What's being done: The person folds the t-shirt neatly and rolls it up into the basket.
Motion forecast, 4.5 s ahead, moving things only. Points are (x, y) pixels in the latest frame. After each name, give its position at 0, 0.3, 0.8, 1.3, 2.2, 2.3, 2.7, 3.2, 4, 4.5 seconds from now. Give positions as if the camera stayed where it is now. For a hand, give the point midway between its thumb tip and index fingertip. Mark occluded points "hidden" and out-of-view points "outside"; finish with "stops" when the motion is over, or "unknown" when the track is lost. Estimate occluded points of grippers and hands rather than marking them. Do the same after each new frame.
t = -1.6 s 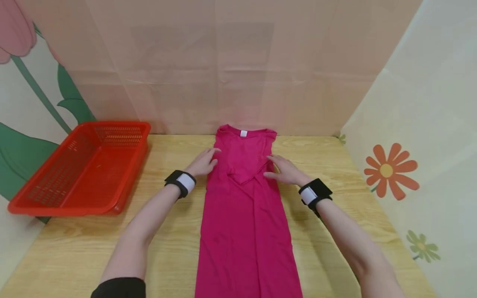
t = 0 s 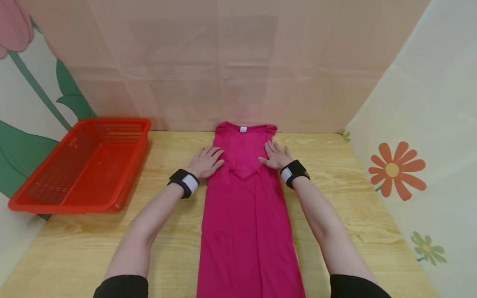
left hand: (235, 157) (232, 179) (225, 216) (222, 222) (219, 256) (219, 259) (223, 284) (222, 286) (224, 287) (225, 277)
right hand: (275, 150) (275, 159) (281, 202) (286, 212) (292, 244) (293, 247) (303, 253) (307, 277) (309, 296) (307, 284)

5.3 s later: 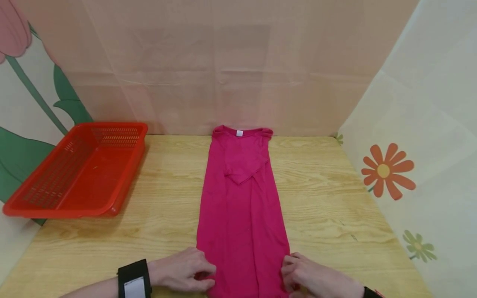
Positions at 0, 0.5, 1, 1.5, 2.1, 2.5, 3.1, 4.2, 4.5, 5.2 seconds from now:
left hand: (221, 281) (220, 280) (224, 271) (220, 268) (217, 265) (215, 265) (217, 265) (226, 275) (226, 267) (223, 268)
right hand: outside outside outside (298, 280) (299, 273) (298, 265) (300, 269) (290, 278) (293, 268) (294, 264)

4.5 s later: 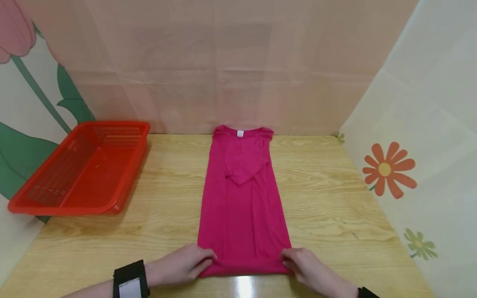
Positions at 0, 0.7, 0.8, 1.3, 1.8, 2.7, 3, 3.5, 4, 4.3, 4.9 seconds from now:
left hand: (227, 265) (225, 265) (225, 264) (224, 261) (230, 277) (226, 257) (225, 252) (223, 246) (231, 262) (229, 261) (225, 247)
right hand: (294, 266) (295, 262) (295, 261) (296, 256) (289, 274) (293, 257) (292, 252) (295, 247) (290, 260) (292, 257) (293, 248)

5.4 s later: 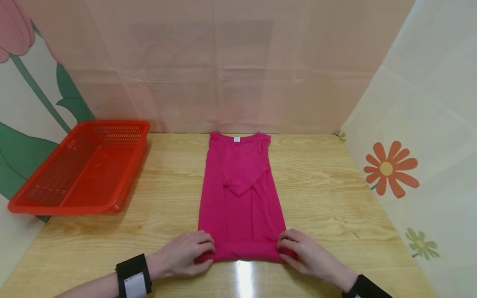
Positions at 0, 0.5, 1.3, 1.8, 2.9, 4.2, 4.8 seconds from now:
pink t-shirt: (241, 200) (241, 199) (241, 194) (240, 192) (240, 189) (239, 183) (239, 182)
left hand: (226, 258) (225, 254) (223, 236) (222, 235) (224, 229) (225, 216) (230, 224)
right hand: (290, 253) (292, 252) (291, 232) (289, 232) (290, 228) (284, 217) (281, 223)

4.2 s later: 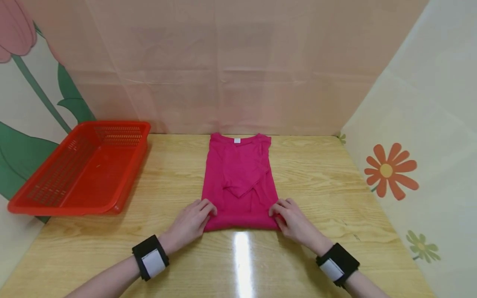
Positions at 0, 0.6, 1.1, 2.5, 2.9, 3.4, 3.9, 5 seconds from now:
pink t-shirt: (240, 185) (240, 183) (240, 180) (240, 177) (240, 174) (240, 172) (239, 171) (239, 168)
left hand: (225, 217) (230, 225) (230, 214) (237, 207) (234, 196) (233, 195) (240, 202) (238, 187)
right hand: (285, 218) (281, 224) (282, 214) (282, 204) (285, 198) (274, 202) (275, 195) (274, 192)

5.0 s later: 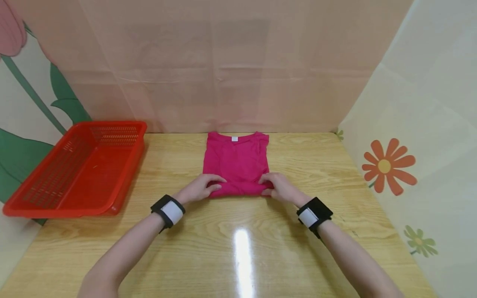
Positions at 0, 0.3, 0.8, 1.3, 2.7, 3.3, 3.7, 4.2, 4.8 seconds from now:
pink t-shirt: (236, 166) (236, 166) (237, 164) (236, 163) (238, 159) (238, 157) (238, 156) stops
left hand: (236, 186) (238, 193) (235, 182) (235, 178) (237, 172) (237, 171) (238, 167) (241, 169) (241, 162)
right hand: (272, 190) (273, 187) (274, 183) (270, 180) (269, 169) (263, 171) (262, 167) (262, 162) (263, 157)

